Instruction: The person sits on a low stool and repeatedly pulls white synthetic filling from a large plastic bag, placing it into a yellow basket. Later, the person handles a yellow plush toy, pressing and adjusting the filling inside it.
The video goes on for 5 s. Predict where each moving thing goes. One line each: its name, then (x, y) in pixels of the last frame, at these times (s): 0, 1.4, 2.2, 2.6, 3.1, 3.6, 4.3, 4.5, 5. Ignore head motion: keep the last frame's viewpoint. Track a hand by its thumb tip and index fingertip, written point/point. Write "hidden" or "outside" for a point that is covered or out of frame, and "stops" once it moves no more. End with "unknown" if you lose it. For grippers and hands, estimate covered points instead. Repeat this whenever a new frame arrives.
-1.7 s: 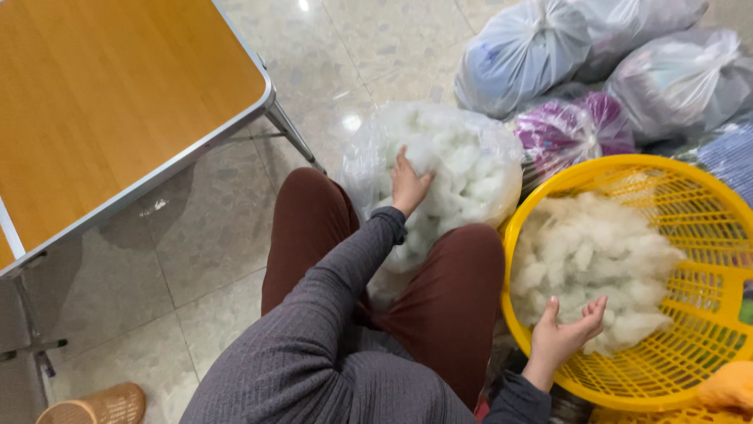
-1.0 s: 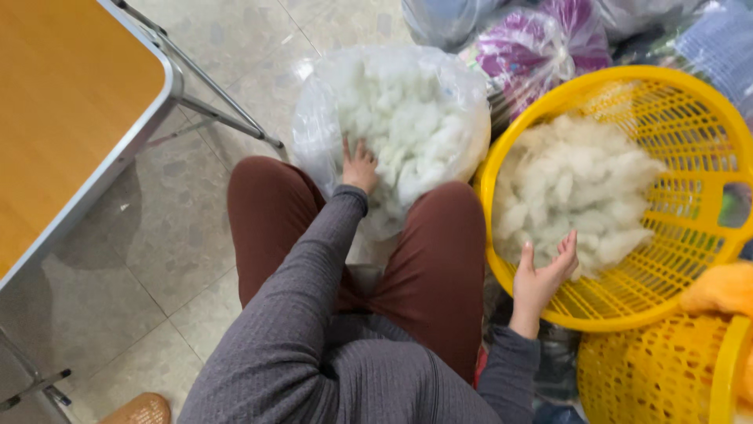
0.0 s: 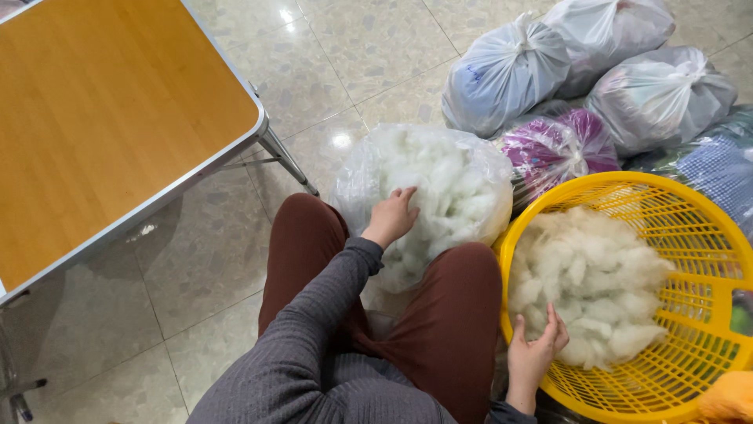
clump of white filling: hidden hidden (579, 335) (599, 328) (599, 307) (642, 336) (456, 183) (428, 163) (444, 167)
left hand: (416, 211)/(412, 188) (560, 297)/(571, 285) (569, 313)/(581, 305) (572, 314)/(585, 306) (568, 310)/(579, 295) (609, 354)/(627, 308) (451, 230)/(421, 168) (424, 200)/(396, 156) (434, 211)/(454, 180)
right hand: (518, 319)/(552, 306) (576, 342)/(596, 345) (566, 338)/(573, 336) (569, 329)/(632, 329) (571, 331)/(590, 321) (604, 351)/(635, 351) (439, 218)/(448, 200) (414, 207)/(429, 176) (434, 214)/(458, 186)

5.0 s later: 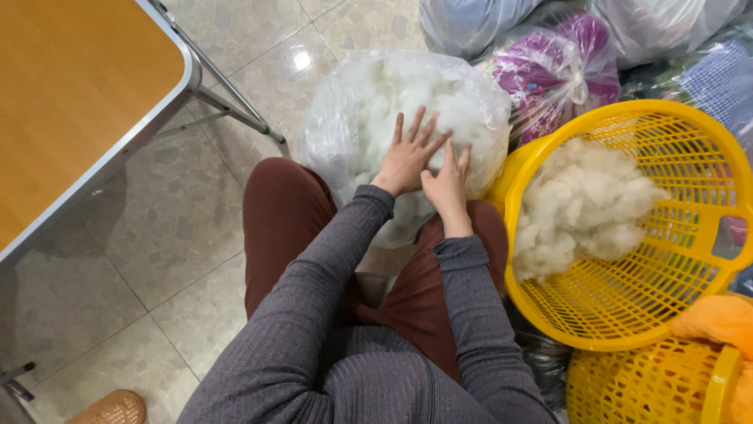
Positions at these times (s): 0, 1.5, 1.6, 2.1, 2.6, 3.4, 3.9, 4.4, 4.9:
left hand: (426, 171)/(446, 132) (397, 187)/(397, 176) (404, 181)/(409, 168) (439, 182)/(454, 152) (398, 188)/(400, 179) (450, 174)/(457, 148) (593, 255)/(630, 229) (593, 243)/(599, 190) (580, 237)/(587, 186)
right hand: (426, 173)/(451, 138) (409, 186)/(421, 158) (413, 183)/(425, 158) (426, 175)/(454, 156) (420, 172)/(452, 149) (468, 183)/(470, 165) (567, 291)/(577, 280) (524, 230)/(561, 202) (506, 240)/(523, 216)

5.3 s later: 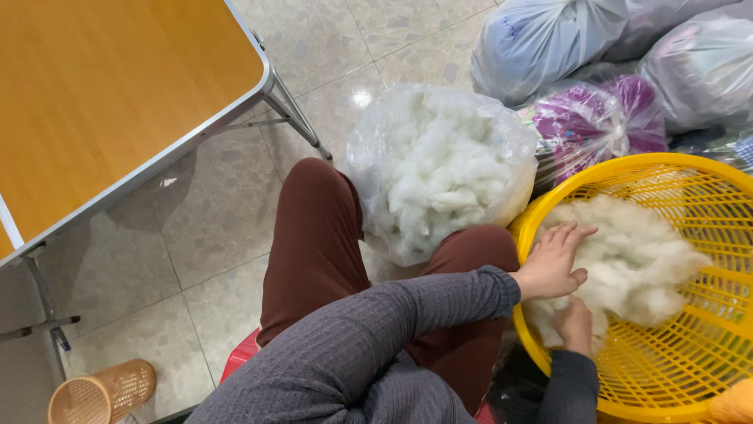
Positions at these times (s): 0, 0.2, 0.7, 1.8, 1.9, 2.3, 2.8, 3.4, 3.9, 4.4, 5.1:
clear plastic bag of filling: (440, 167) (440, 167) (440, 167) (440, 167) (440, 167) (440, 167) (443, 152) (438, 157) (438, 157) (439, 163) (451, 154)
clump of white filling: (591, 289) (596, 288) (635, 300) (465, 145) (463, 149) (464, 159) hidden hidden hidden hidden hidden
left hand: (583, 275)/(596, 227) (600, 294)/(620, 241) (582, 326)/(642, 292) (435, 178)/(445, 132) (435, 187)/(443, 145) (426, 182)/(440, 168) (433, 189)/(436, 177) (430, 202)/(441, 153) (461, 209)/(479, 157) (473, 208)/(497, 158) (514, 180)/(538, 160)
right hand: (558, 302)/(561, 291) (582, 311)/(593, 301) (597, 314)/(627, 296) (449, 172)/(464, 138) (447, 174)/(460, 142) (467, 166)/(481, 151) (505, 140)/(516, 133) (457, 188)/(459, 181) (470, 169)/(484, 154) (528, 161)/(536, 160) (553, 138)/(564, 131)

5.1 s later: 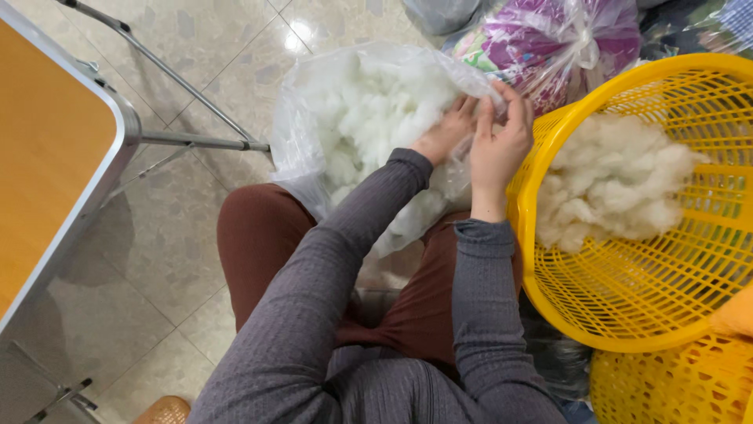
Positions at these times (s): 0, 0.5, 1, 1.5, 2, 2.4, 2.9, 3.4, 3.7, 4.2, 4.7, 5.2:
clump of white filling: hidden hidden hidden hidden hidden hidden hidden (659, 231) (667, 228) (623, 199) (584, 205) (646, 267)
left hand: (464, 139)/(484, 107) (435, 190)/(438, 148) (440, 182)/(445, 156) (411, 205)/(417, 182) (387, 222)/(384, 191) (434, 238)/(445, 206) (541, 269)/(585, 247) (540, 263)/(571, 220) (541, 244)/(567, 193) (550, 262)/(583, 215) (555, 261)/(582, 215) (559, 261)/(604, 211)
right hand: (483, 99)/(494, 86) (475, 143)/(506, 98) (517, 137)/(517, 112) (455, 158)/(452, 138) (387, 229)/(390, 206) (502, 267)/(539, 252) (520, 266)/(525, 259) (544, 249)/(580, 239) (580, 208)/(674, 198) (548, 204)/(596, 188) (556, 221)/(565, 218) (605, 279)/(626, 266)

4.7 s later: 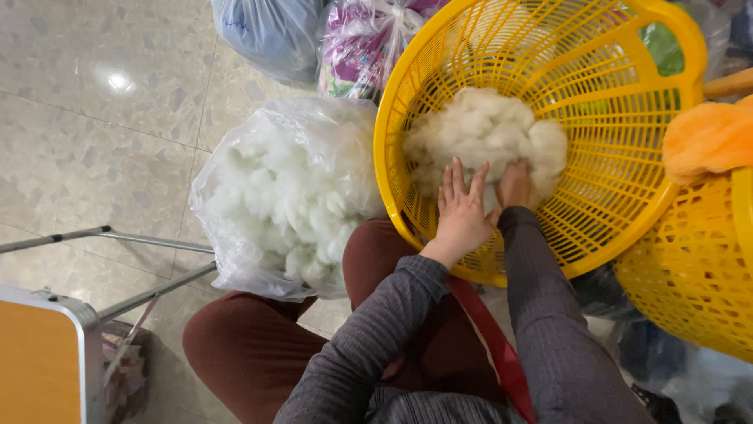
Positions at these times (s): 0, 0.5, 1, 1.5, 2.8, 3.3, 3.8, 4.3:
clump of white filling: (504, 144) (548, 176) (503, 243) (223, 313) (265, 247) hidden hidden hidden
left hand: (496, 214)/(483, 162) (497, 212)/(485, 152) (510, 251)/(482, 181) (328, 271)/(260, 266) (317, 242)/(290, 232) (298, 229)/(271, 202) (296, 234)/(275, 228) (288, 266)/(275, 250)
right hand: (507, 167)/(515, 158) (561, 196)/(565, 175) (535, 214)/(541, 203) (320, 247)/(314, 240) (305, 246)/(279, 218) (309, 233)/(292, 220) (325, 247)/(293, 231) (330, 240)/(292, 228)

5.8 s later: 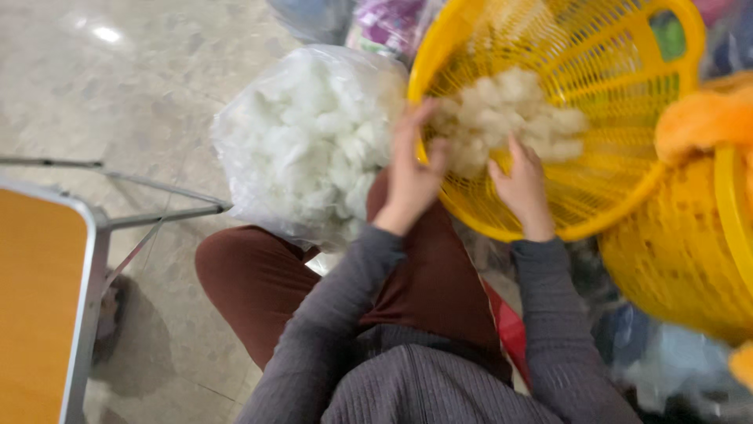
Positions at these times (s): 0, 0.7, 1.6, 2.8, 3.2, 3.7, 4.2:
clump of white filling: (504, 118) (515, 128) (507, 125) (310, 119) (327, 128) hidden hidden
left hand: (443, 145)/(435, 108) (493, 152)/(486, 104) (484, 159)/(497, 116) (306, 154)/(282, 122) (323, 177)/(323, 158) (317, 165)/(316, 148) (325, 153)/(322, 137)
right hand: (494, 165)/(513, 134) (478, 139)/(505, 94) (507, 147)/(515, 133) (332, 164)/(313, 117) (335, 176)/(318, 131) (340, 182)/(326, 157) (347, 186)/(334, 158)

